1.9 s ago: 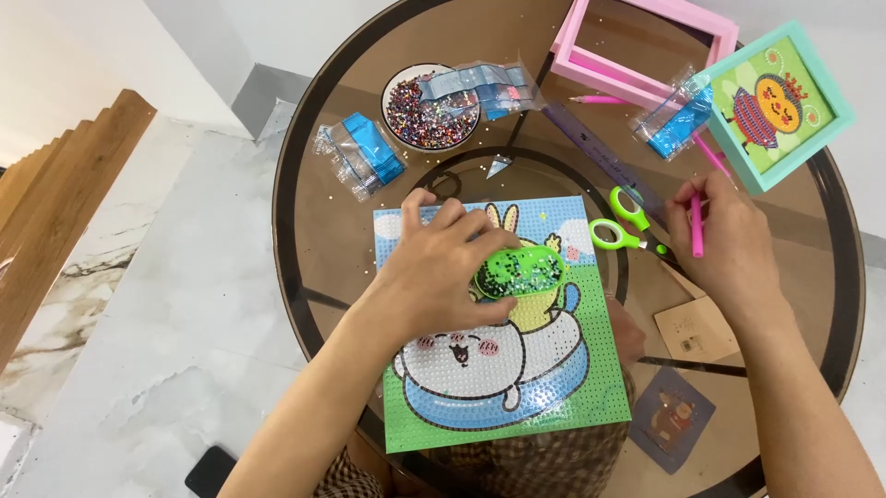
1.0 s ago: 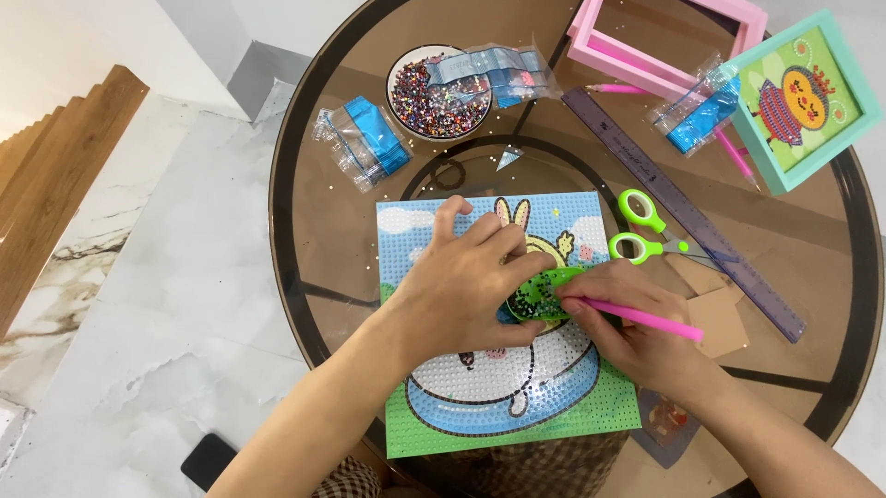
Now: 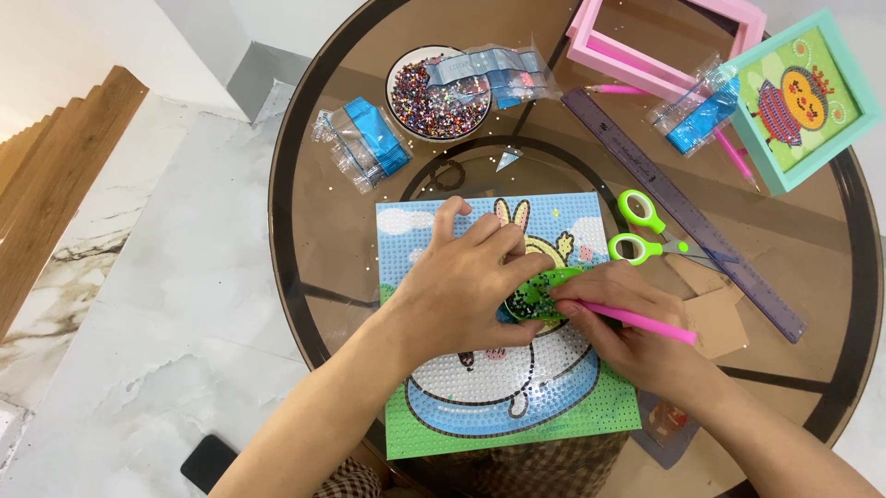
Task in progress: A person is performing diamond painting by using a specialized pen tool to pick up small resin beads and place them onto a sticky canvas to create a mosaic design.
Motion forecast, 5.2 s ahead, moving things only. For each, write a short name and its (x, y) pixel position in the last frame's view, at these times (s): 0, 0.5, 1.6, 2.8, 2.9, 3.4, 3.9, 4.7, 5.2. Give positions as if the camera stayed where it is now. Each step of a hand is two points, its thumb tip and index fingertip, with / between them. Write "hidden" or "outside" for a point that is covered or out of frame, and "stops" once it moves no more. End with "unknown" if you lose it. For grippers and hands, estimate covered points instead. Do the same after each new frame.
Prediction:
green bead tray: (544, 295) (545, 297) (528, 262) (514, 255) (509, 251) (503, 249) (503, 251) (505, 248) (497, 248)
pink diamond painting pen: (629, 317) (626, 319) (677, 320) (798, 253) (751, 241) (748, 231) (797, 247) (684, 303) (747, 216)
translucent purple ruler: (682, 214) (682, 214) (682, 214) (682, 214) (682, 214) (696, 227) (737, 205) (661, 302) (758, 234)
left hand: (542, 319)/(543, 264) (542, 321)/(544, 266) (522, 291)/(518, 232) (515, 284)/(502, 224) (509, 280)/(492, 221) (516, 270)/(497, 201) (495, 228)/(491, 171) (545, 352)/(553, 216) (501, 285)/(490, 210)
right hand: (563, 308)/(555, 296) (560, 310)/(552, 299) (602, 334)/(590, 327) (730, 220)/(710, 218) (690, 243)/(716, 218) (685, 241)/(711, 220) (736, 229)/(753, 218) (610, 313)/(642, 295) (694, 194)/(725, 201)

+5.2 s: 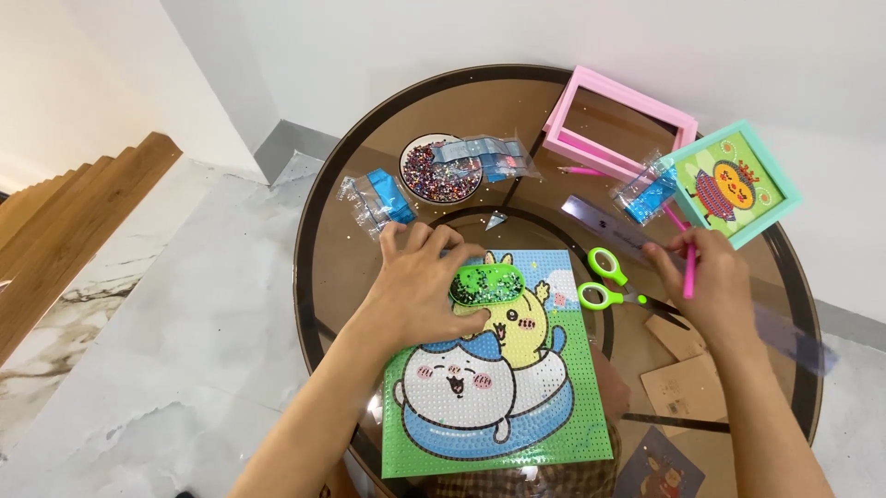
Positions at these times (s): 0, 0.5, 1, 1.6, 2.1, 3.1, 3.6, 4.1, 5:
green bead tray: (486, 285) (517, 311) stops
pink diamond painting pen: (689, 270) (678, 268) (666, 331) (613, 313) (609, 315) (612, 318) (588, 354) (585, 350) (600, 341)
translucent purple ruler: (698, 284) (686, 282) (676, 283) stops
left hand: (489, 315)/(481, 255) (514, 337)/(509, 284) (512, 342)/(507, 287) stops
right hand: (647, 251)/(672, 258) (642, 254)/(669, 256) (624, 288)/(595, 278) (571, 313)/(566, 306) (569, 309)/(561, 309) (568, 313)/(560, 307) (536, 343)/(527, 332) (534, 340)/(523, 328) (549, 344)/(538, 334)

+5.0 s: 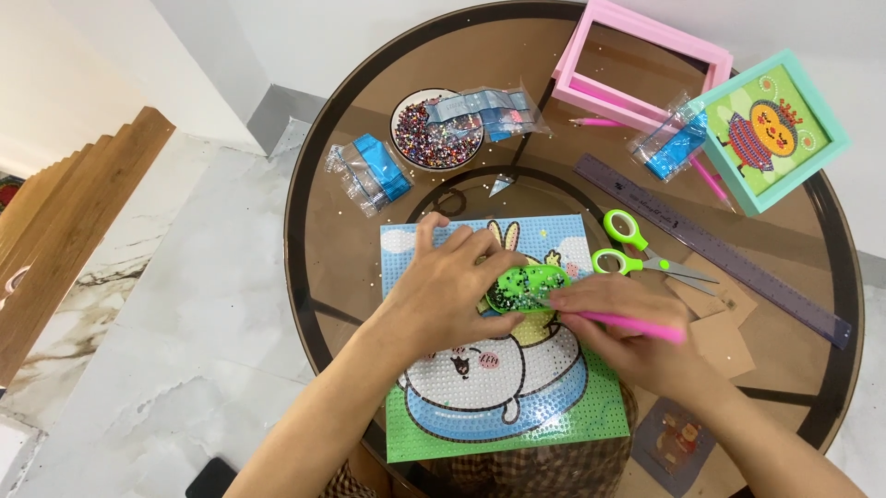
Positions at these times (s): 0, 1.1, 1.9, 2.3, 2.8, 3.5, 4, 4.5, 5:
green bead tray: (527, 289) (509, 267) (490, 262) stops
pink diamond painting pen: (622, 321) (751, 239) (743, 231) (869, 296) (851, 347) (817, 216) (780, 217) (803, 219) (799, 226)
translucent purple ruler: (712, 249) (712, 249) (725, 278) (787, 327) (786, 374) (777, 262) (732, 251) stops
black smartphone: (212, 480) (212, 480) (212, 480) (212, 480) (212, 480) (222, 494) outside (232, 497) (242, 411)
left hand: (522, 318)/(518, 266) (508, 291)/(495, 239) (498, 266)/(489, 221) (497, 247)/(489, 207) (510, 275)/(496, 194) (380, 324)/(365, 296) (250, 461)/outside (251, 476)/outside (261, 395)/(207, 407)
right hand: (564, 323)/(552, 315) (691, 244)/(670, 263) (729, 288)/(753, 277) (787, 335)/(866, 359) (805, 372)/(807, 386) (774, 238)/(806, 265) (745, 235)/(776, 252) (756, 235)/(786, 253) (750, 243)/(777, 254)

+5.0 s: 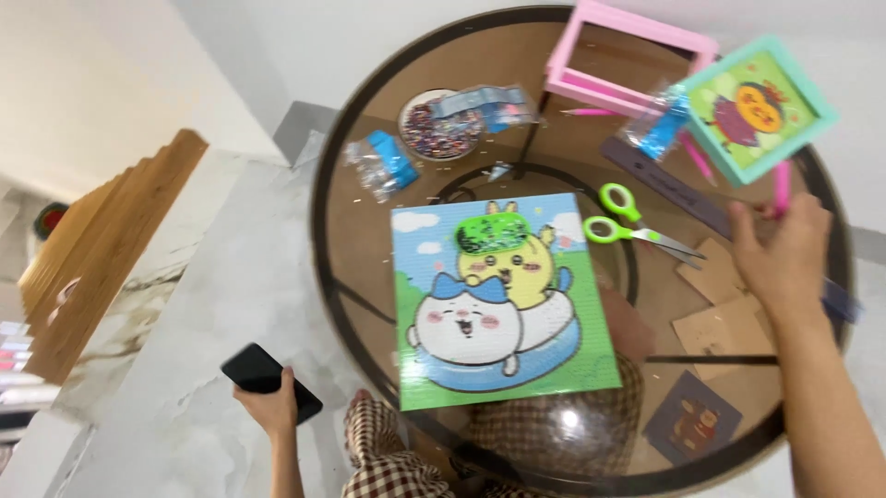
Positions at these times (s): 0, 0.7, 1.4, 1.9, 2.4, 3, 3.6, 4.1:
green bead tray: (491, 232) (491, 232) (491, 232) (491, 232) (491, 232) (489, 219) (506, 246) (505, 248)
pink diamond painting pen: (782, 188) (782, 184) (777, 187) (769, 189) (721, 208) (631, 231) (589, 239) (582, 250)
black smartphone: (271, 385) (272, 319) hidden hidden hidden hidden hidden hidden
left hand: (288, 369)/(241, 380) (308, 307)/(215, 319) unknown
right hand: (738, 207)/(763, 216) (742, 203)/(768, 220) (735, 207)/(764, 222) (727, 210)/(758, 224) (672, 207)/(655, 207) (585, 221)/(582, 214) (543, 239)/(535, 235) (540, 246)/(533, 244)

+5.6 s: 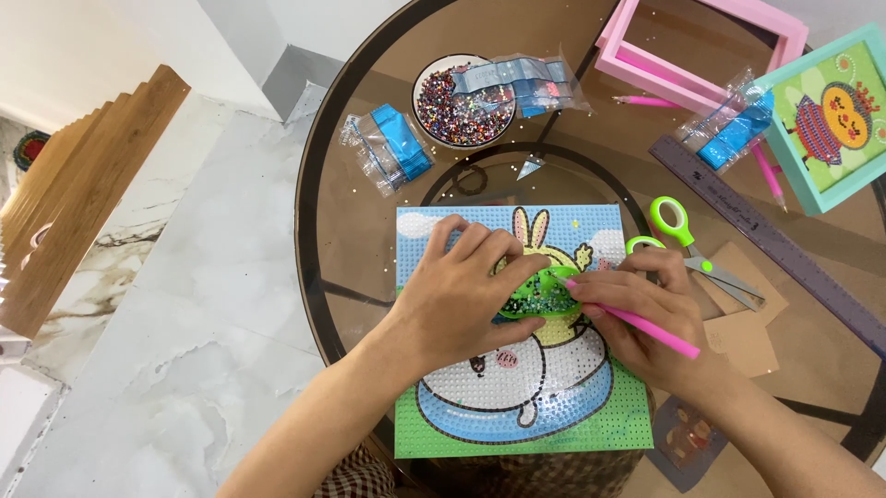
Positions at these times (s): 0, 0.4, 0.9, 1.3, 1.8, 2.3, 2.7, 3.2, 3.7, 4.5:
green bead tray: (539, 292) (539, 292) (541, 294) (541, 295) (541, 297) (541, 295) (530, 274) (524, 272) (523, 271) (485, 234)
pink diamond painting pen: (635, 321) (625, 336) (619, 334) (621, 332) (619, 332) (626, 334) (680, 343) (660, 355) (648, 374) (808, 255)
left hand: (540, 313)/(541, 265) (541, 314)/(541, 265) (544, 316)/(543, 268) (544, 316)/(541, 268) (542, 316)/(540, 269) (543, 315)/(542, 267) (535, 306)/(526, 244) (528, 302)/(519, 241) (528, 298)/(520, 239) (498, 263)/(477, 205)
right hand: (583, 304)/(569, 295) (583, 313)/(563, 315) (576, 316)/(558, 312) (578, 316)/(561, 309) (578, 319)/(561, 311) (582, 316)/(565, 310) (628, 337)/(599, 337) (607, 354)/(593, 365) (593, 361)/(588, 371) (775, 268)/(802, 254)

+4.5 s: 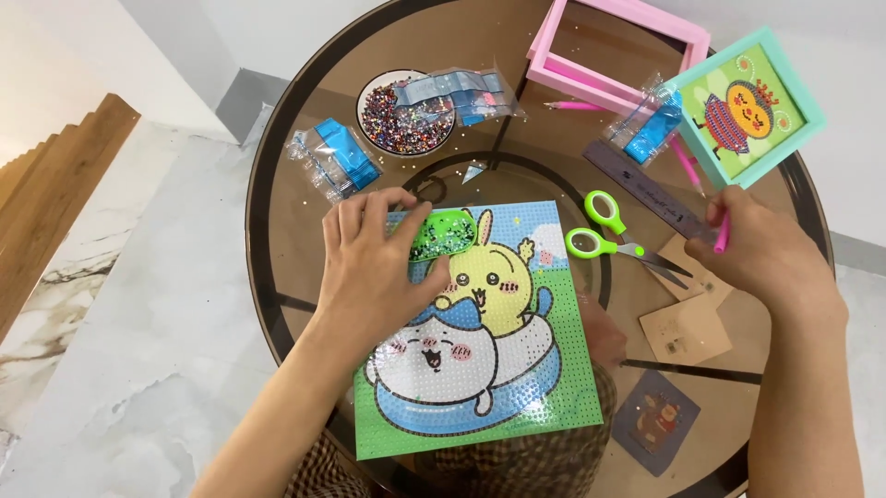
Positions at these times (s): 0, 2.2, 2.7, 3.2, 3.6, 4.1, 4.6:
pink diamond painting pen: (723, 232) (756, 251) (751, 251) (759, 254) outside (792, 393) (653, 324)
translucent purple ruler: (699, 235) (708, 262) (713, 266) (721, 272) (814, 334) (715, 370) (606, 349)
right hand: (697, 247)/(718, 233) (707, 277)/(747, 267) (711, 271)/(747, 263) (719, 281)/(756, 264) (815, 346)/(869, 332) (721, 370)/(758, 381) (604, 337)/(641, 335)

